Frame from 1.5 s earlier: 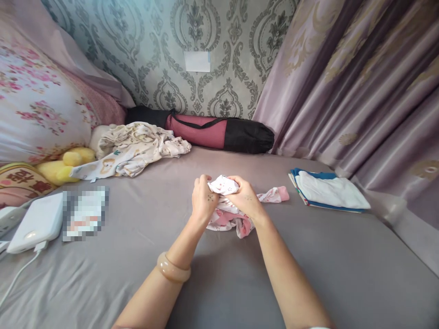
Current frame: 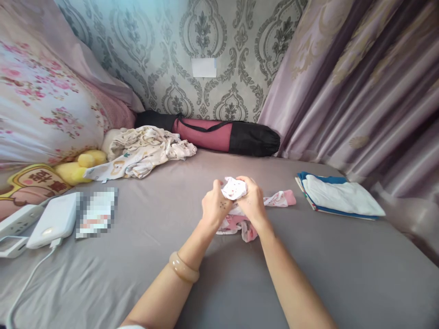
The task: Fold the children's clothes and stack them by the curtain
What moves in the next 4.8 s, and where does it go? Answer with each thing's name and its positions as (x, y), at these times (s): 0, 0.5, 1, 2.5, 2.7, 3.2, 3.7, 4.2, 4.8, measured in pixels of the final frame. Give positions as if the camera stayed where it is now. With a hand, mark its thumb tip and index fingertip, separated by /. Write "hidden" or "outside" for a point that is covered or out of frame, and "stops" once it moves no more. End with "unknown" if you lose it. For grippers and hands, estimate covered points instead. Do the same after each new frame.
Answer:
pink and white patterned baby shirt: (236, 208) (238, 209) (228, 207) (245, 207) (245, 212) (236, 208) (239, 209) (236, 208) (237, 202)
left hand: (229, 197)/(224, 186) (232, 198)/(229, 181) (222, 193)/(217, 183) (237, 192)/(239, 186) (241, 192)/(248, 194) (226, 186)/(231, 183) (231, 188)/(237, 188) (227, 183)/(235, 181) (221, 183)/(227, 181)
right hand: (239, 192)/(236, 180) (237, 190)/(241, 191) (233, 193)/(228, 181) (248, 187)/(246, 180) (241, 193)/(241, 185) (241, 184)/(238, 185) (247, 186)/(245, 191) (245, 190)/(240, 184) (285, 169)/(284, 173)

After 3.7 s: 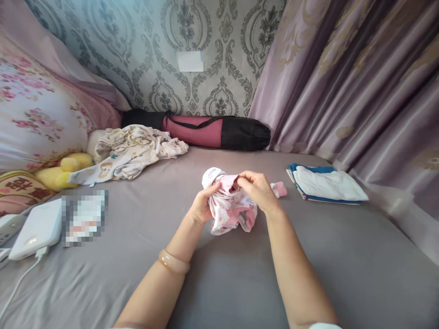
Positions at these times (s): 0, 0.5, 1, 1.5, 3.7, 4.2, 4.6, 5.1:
pink and white patterned baby shirt: (230, 203) (227, 202) (228, 196) (223, 197) (204, 196) (204, 194) (206, 194) (207, 201)
left hand: (222, 183)/(228, 182) (217, 179)/(226, 176) (211, 179)/(218, 176) (195, 177)/(198, 177) (173, 176)/(164, 175) (219, 206)/(215, 211) (208, 207)/(212, 205) (211, 198)/(213, 202)
right hand: (237, 180)/(235, 185) (234, 184)/(230, 179) (273, 161)/(272, 165) (328, 157)/(322, 154) (238, 202)/(236, 201) (235, 200)/(225, 200) (245, 204)/(238, 204) (232, 205)/(227, 208)

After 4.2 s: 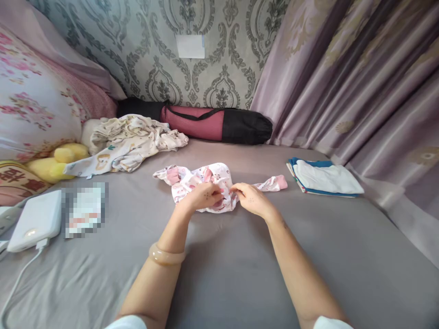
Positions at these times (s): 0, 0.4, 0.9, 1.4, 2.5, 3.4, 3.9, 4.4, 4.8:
pink and white patterned baby shirt: (208, 186) (210, 187) (212, 193) (211, 191) (212, 191) (207, 195) stops
left hand: (223, 198)/(220, 203) (213, 199)/(216, 198) (216, 190)/(217, 195) (213, 202)/(215, 201) unknown
right hand: (238, 193)/(228, 192) (248, 197)/(241, 196) (236, 198)/(231, 201) (235, 203)/(229, 201) (234, 192)/(232, 194) (231, 182)/(233, 186) stops

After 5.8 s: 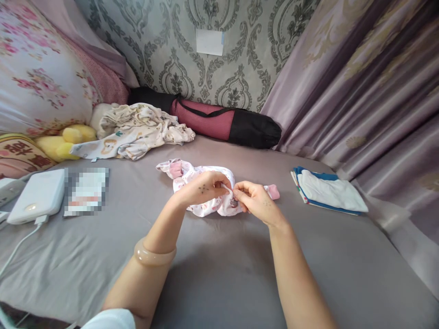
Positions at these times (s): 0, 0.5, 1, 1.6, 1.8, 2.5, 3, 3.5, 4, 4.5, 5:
left hand: (225, 191)/(230, 190) (237, 181)/(239, 183) (239, 184)/(238, 183) (240, 183)/(238, 184) (239, 184)/(237, 184) (230, 190)/(233, 188) (235, 189)/(231, 191) (232, 188)/(238, 188) (230, 189)/(235, 190) (235, 193)/(236, 194) (234, 190)/(234, 190)
right hand: (232, 191)/(233, 195) (243, 180)/(243, 182) (242, 183)/(245, 187) (239, 182)/(238, 183) (239, 181)/(238, 182) (240, 181)/(241, 184) (235, 182)/(235, 185) (238, 182)/(237, 185) (239, 186)/(236, 188) (239, 189)/(235, 191) (238, 189)/(234, 186)

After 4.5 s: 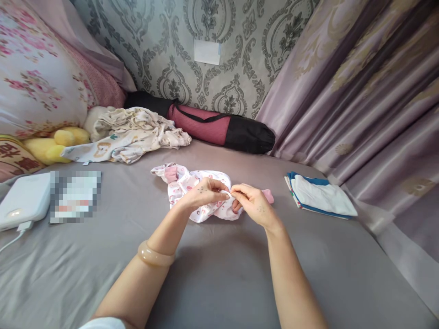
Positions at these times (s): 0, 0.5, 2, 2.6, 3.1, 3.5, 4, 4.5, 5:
left hand: (229, 198)/(230, 198) (228, 194)/(229, 194) (235, 192)/(228, 191) (236, 192)/(226, 190) (233, 189)/(225, 188) (232, 192)/(225, 191) (228, 196)/(225, 189) (228, 196)/(226, 197) (215, 212)/(215, 211)
right hand: (233, 193)/(229, 196) (232, 194)/(229, 190) (232, 192)/(230, 191) (232, 190)/(238, 186) (229, 191)/(233, 183) (229, 192)/(230, 188) (228, 197)/(230, 198) (231, 196)/(229, 196) (239, 210)/(230, 215)

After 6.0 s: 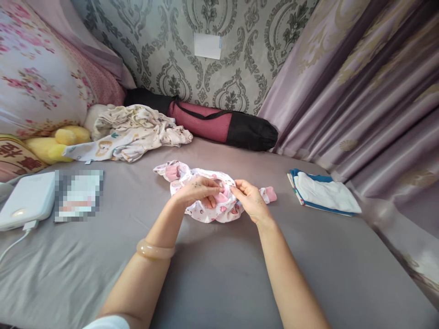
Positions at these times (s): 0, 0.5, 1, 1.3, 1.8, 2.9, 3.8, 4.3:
left hand: (225, 192)/(223, 196) (230, 185)/(227, 187) (234, 188)/(231, 191) (233, 184)/(229, 185) (232, 194)/(231, 195) (231, 190)/(230, 193) (229, 190)/(233, 192) (229, 190)/(234, 192)
right hand: (231, 187)/(229, 186) (236, 184)/(238, 180) (231, 188)/(230, 186) (232, 186)/(232, 187) (232, 186)/(230, 185) (233, 188)/(228, 187) (235, 186)/(233, 186) (234, 188)/(233, 185)

